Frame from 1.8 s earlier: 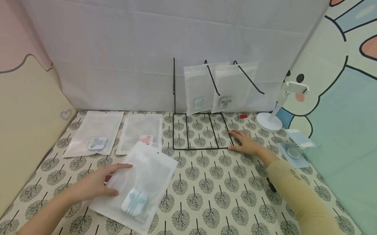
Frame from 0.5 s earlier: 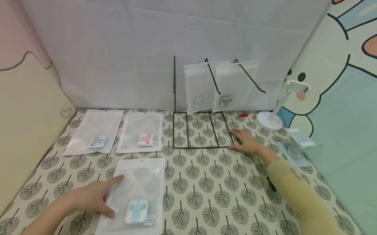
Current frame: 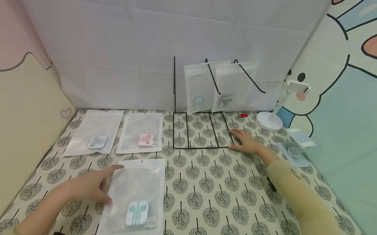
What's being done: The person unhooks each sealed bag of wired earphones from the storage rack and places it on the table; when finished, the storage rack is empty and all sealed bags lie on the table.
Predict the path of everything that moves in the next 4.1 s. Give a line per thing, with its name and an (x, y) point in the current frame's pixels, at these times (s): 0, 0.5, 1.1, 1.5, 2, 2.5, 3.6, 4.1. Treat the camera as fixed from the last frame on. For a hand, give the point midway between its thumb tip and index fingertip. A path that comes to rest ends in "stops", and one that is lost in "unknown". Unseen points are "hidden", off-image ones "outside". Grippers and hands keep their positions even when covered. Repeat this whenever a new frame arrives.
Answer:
left hand: (119, 182) (143, 143) (169, 131) (172, 135) stops

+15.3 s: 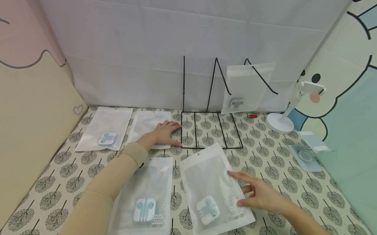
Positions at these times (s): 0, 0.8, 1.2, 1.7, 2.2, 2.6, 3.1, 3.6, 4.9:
sealed bag of pale blue earphones: (214, 188) (209, 192) stops
right hand: (231, 188) (223, 194) (221, 192) (221, 189) (227, 160) (246, 122) (263, 98) (267, 84) (267, 93)

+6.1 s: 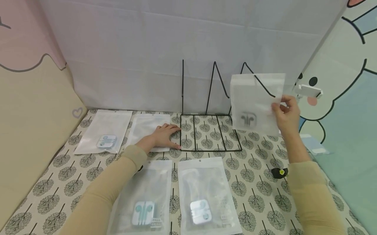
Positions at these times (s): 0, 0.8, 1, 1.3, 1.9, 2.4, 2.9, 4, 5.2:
sealed bag of black earphones: (257, 104) (264, 110) (266, 112) (269, 114) (276, 118) (282, 123) (288, 131) (276, 166) (266, 187)
right hand: (274, 101) (287, 105) (286, 106) (288, 108) (293, 116) (301, 122) (308, 128) (291, 156) (273, 169)

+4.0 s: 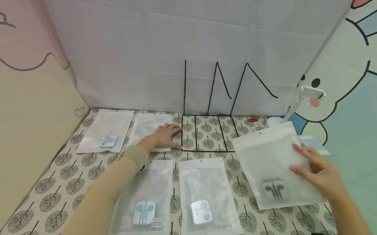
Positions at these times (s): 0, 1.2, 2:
sealed bag of black earphones: (278, 167) (268, 188) hidden
right hand: (293, 158) (274, 170) unknown

